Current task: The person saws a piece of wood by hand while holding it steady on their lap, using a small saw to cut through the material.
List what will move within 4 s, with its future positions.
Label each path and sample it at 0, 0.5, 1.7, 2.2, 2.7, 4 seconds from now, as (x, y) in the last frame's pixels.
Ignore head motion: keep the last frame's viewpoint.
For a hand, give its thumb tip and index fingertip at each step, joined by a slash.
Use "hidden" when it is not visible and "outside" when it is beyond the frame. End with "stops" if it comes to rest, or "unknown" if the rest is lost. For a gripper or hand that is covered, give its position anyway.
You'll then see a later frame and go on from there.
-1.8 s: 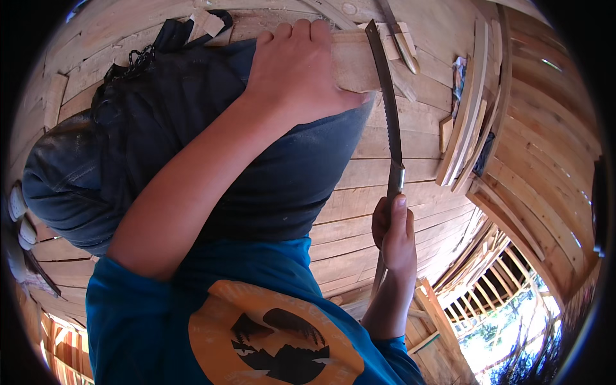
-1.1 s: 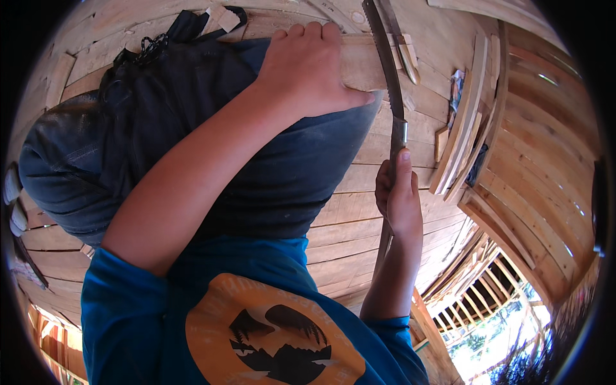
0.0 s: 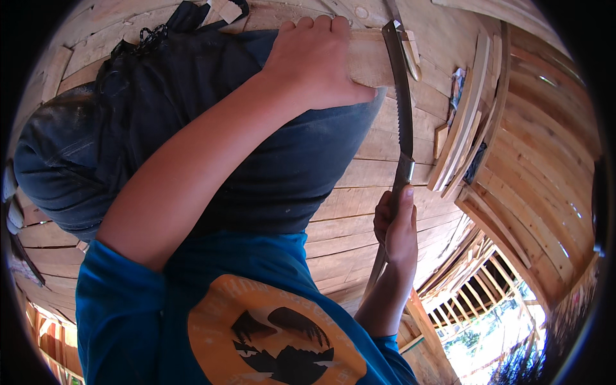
hand saw with long wooden handle: (405, 167) (401, 130) (408, 166) (404, 141) (408, 146) (408, 156)
left hand: (363, 85)/(336, 29) (357, 89)/(335, 34) (359, 94)/(337, 37) (357, 97)/(338, 40) (359, 84)/(330, 30) (360, 90)/(337, 34)
right hand: (412, 182)/(388, 214) (408, 147)/(384, 186) (413, 184)/(390, 220) (406, 161)/(389, 203) (413, 163)/(393, 200) (412, 169)/(394, 209)

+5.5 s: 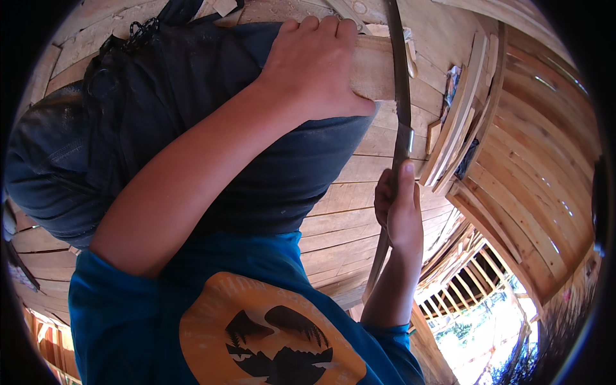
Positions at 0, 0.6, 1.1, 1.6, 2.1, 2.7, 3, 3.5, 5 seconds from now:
hand saw with long wooden handle: (404, 138) (404, 149) (407, 156) (403, 162) (400, 172) (398, 135) (395, 184) (402, 176) (377, 133)
short pale wooden board: (367, 67) (363, 61) (365, 64) (364, 60) (366, 65) (364, 69) (364, 63) (355, 57) (353, 68)
left hand: (356, 91)/(336, 32) (356, 86)/(335, 30) (356, 86)/(337, 31) (355, 87)/(336, 32) (354, 89)/(338, 34) (352, 92)/(337, 36) (350, 91)/(331, 36) (350, 86)/(331, 30) (344, 108)/(331, 36)
right hand: (409, 157)/(386, 193) (408, 169)/(388, 204) (411, 171)/(392, 209) (407, 181)/(388, 216) (404, 188)/(383, 220) (398, 160)/(379, 196) (400, 200)/(375, 229) (409, 192)/(389, 224) (376, 161)/(377, 166)

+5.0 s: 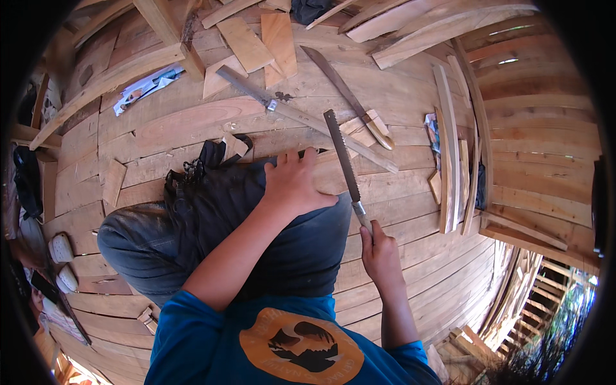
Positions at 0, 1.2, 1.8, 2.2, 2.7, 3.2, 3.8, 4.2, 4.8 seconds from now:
hand saw with long wooden handle: (359, 209) (371, 210) (377, 233) (369, 215) (379, 229) (376, 225) (372, 232) (361, 228) (379, 221)
short pale wooden board: (326, 172) (329, 168) (334, 173) (330, 173) (327, 171) (327, 170) (325, 172) (320, 168) (314, 162)
left hand: (329, 201)/(307, 156) (331, 193)/(311, 158) (334, 196)/(317, 161) (330, 196)/(313, 161) (327, 194)/(311, 156) (325, 191)/(309, 156) (320, 195)/(306, 157) (315, 194)/(302, 151) (313, 189)/(289, 154)
right hand: (364, 229)/(368, 232) (374, 231)/(381, 237) (376, 251)/(382, 257) (371, 237)/(377, 243) (379, 245)/(387, 248) (376, 240)/(384, 242) (370, 247)/(378, 251) (355, 242)/(361, 247) (372, 235)/(375, 241)

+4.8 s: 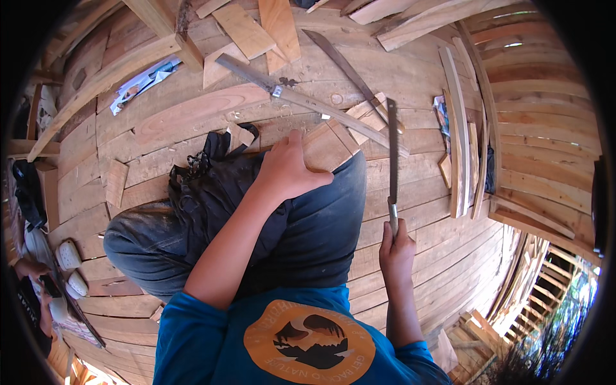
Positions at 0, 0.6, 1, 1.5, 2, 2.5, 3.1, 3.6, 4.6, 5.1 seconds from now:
hand saw with long wooden handle: (393, 208) (387, 154) (381, 150) (373, 144) (372, 140) (417, 144) (378, 173) (280, 91) (277, 111) (270, 107)
short pale wooden board: (324, 149) (338, 185) (333, 184) (333, 184) (332, 184) (275, 163) (178, 120) (173, 133) (167, 125) (165, 123)
left hand: (325, 177)/(298, 141) (328, 211)/(323, 164) (324, 210)/(320, 163) (324, 209)/(319, 165) (325, 209)/(321, 165) (261, 189)/(286, 173) (188, 145)/(162, 111) (180, 152)/(154, 129) (170, 139)/(158, 112) (176, 130)/(155, 107)
right hand: (386, 223)/(389, 229) (361, 182)/(366, 187) (356, 182)/(361, 185) (351, 172)/(354, 178) (354, 169)/(351, 169) (390, 166)/(383, 165) (376, 179)/(380, 168) (315, 117)/(317, 107) (292, 123)/(297, 112) (254, 145)/(262, 137)

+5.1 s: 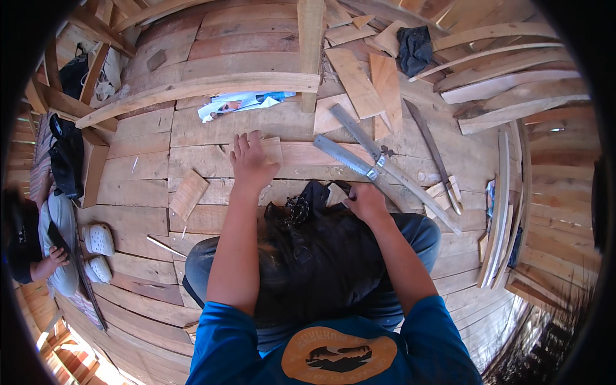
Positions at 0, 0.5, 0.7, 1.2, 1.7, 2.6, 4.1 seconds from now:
thin tan rectangular wooden board: (189, 194) (189, 194) (189, 193) (189, 190) (193, 196) (298, 164) (198, 176)
left hand: (275, 165)/(257, 133) (274, 162)/(251, 132) (226, 167)/(205, 130) (193, 214)/(170, 193) (185, 204)/(177, 203) (279, 176)/(271, 173) (187, 179)/(182, 179)
right hand: (346, 201)/(354, 195) (363, 199)/(368, 184) (387, 224)/(391, 210) (378, 218)/(383, 211) (375, 218)/(381, 213) stops

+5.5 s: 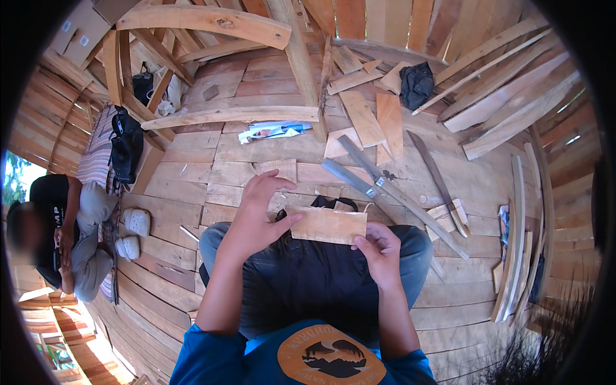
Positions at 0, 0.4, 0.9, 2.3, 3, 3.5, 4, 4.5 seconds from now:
hand saw with long wooden handle: (372, 193) (372, 193) (372, 193) (372, 193) (376, 195) (379, 195) (378, 185) (457, 213)
thin tan rectangular wooden board: (328, 225) (335, 227) (322, 231) (309, 224) (289, 200) (292, 198) (288, 195) (393, 237)
left hand: (297, 217)/(290, 191) (302, 247)/(288, 193) (294, 251)/(288, 206) (303, 231)/(289, 198) (294, 212)/(270, 188) (295, 212)/(270, 182) (292, 208)/(267, 187) (395, 258)/(372, 225)
right hand: (356, 239)/(357, 226) (367, 242)/(367, 228) (360, 244)/(360, 227) (334, 241)/(335, 226) (391, 217)/(397, 203) (394, 217)/(394, 201) (388, 208)/(391, 193) (457, 235)/(457, 231)

